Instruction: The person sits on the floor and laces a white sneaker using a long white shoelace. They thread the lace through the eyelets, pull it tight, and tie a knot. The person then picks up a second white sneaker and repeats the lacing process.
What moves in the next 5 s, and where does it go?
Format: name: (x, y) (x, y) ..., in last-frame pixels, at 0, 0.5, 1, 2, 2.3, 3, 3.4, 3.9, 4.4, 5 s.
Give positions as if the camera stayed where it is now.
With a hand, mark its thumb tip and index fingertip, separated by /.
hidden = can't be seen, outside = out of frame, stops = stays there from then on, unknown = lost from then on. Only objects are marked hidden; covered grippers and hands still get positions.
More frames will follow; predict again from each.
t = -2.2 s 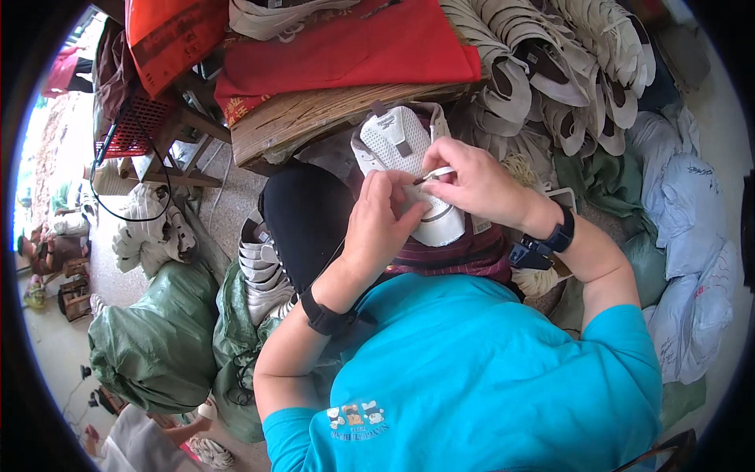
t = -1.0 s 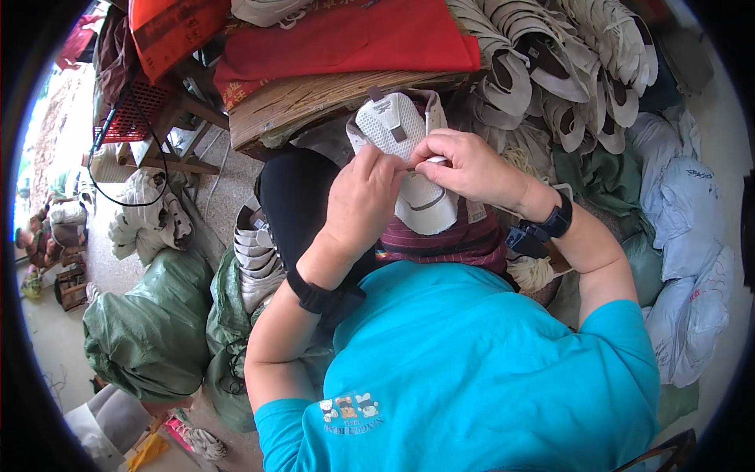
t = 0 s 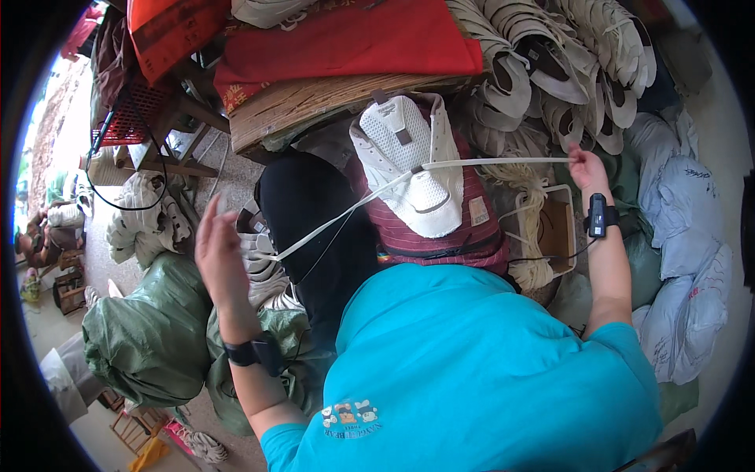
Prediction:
white shoelace: (422, 168) (414, 167) (411, 168) (387, 219) (389, 212) (403, 198) (427, 163) stops
left hand: (221, 222)/(217, 202) (380, 183)/(380, 189) (390, 178)/(394, 190) (393, 187)/(391, 168) (396, 183)/(393, 170) (402, 164)/(390, 164) (399, 161)/(393, 165) (398, 189)/(393, 168) (402, 174)/(393, 168) (404, 124)/(401, 133)
right hand: (573, 148)/(568, 139) (514, 143)/(506, 123) (443, 159)/(444, 164) (432, 167)/(425, 146) (444, 162)/(431, 139) (445, 162)/(429, 135) (445, 163)/(429, 140) (441, 162)/(429, 140) (446, 159)/(431, 140) (448, 160)/(432, 139)

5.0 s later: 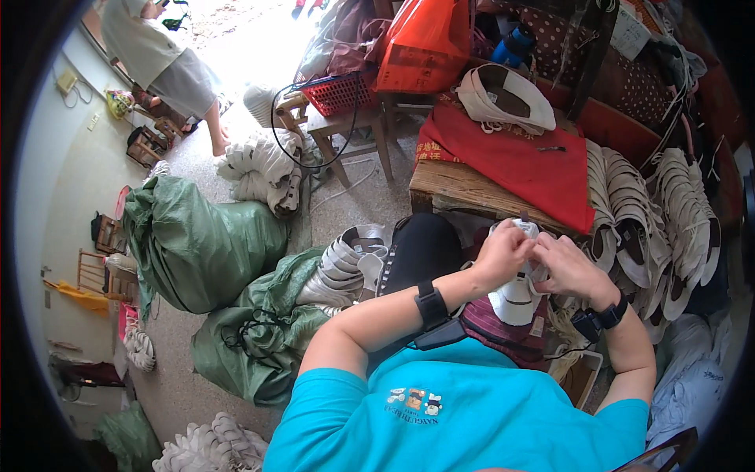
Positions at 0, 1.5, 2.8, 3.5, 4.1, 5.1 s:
white sneaker upper: (519, 278) (521, 274) (539, 263) (539, 263) (527, 267) (510, 272)
white shoelace: (527, 278) (531, 273) (575, 256) (514, 258) (556, 232) (532, 258)
left hand: (528, 245)/(521, 250) (515, 238)/(520, 224) (541, 289)/(547, 299) (502, 226)/(509, 245) (542, 144)/(560, 173) (383, 151)/(396, 148)
right hand: (540, 284)/(538, 264) (557, 236)/(548, 236) (655, 128)/(646, 121) (545, 301)/(545, 306) (513, 322)/(517, 308) (595, 218)/(585, 239)

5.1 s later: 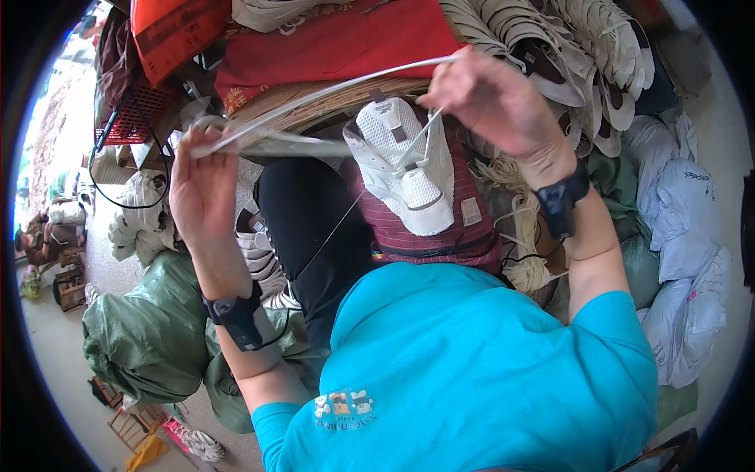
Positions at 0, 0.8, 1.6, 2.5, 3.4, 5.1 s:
left hand: (178, 146)/(186, 134) (220, 191)/(230, 182) (378, 171)/(388, 186) (376, 177)/(381, 156) (387, 128)/(390, 140) (373, 168)/(374, 162)
right hand: (473, 54)/(473, 90) (541, 122)/(534, 116) (440, 158)/(441, 151) (439, 142)/(426, 132) (411, 127)/(418, 132) unknown

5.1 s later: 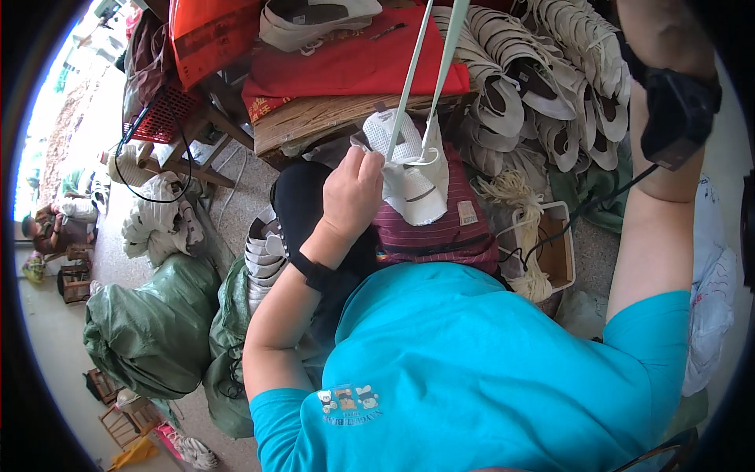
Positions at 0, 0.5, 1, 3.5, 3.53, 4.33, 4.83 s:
white shoelace: hidden (440, 116) (406, 129) (390, 151) (398, 154) (410, 152) (406, 160)
left hand: (378, 173)/(379, 166) (423, 128)/(433, 111) (401, 82)/(431, 103) (150, 177)/(156, 156) (149, 186)/(154, 166) (245, 171)/(253, 166) (373, 170)/(377, 176)

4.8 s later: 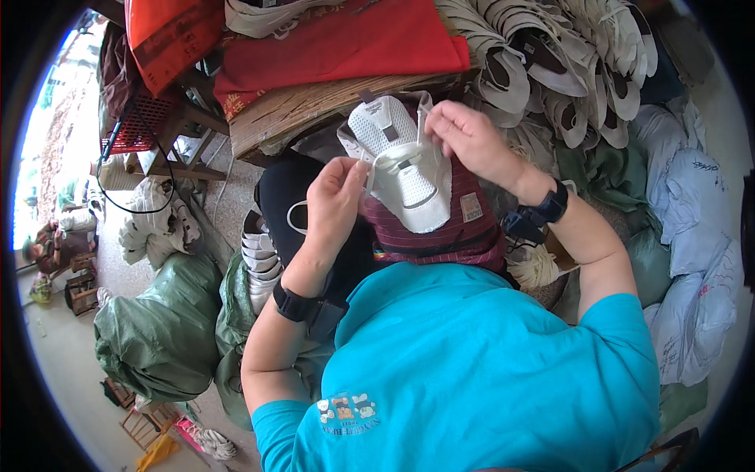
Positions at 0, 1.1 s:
left hand: (362, 164)/(368, 169) (357, 164)/(357, 143)
right hand: (433, 118)/(431, 130) (433, 132)/(421, 117)

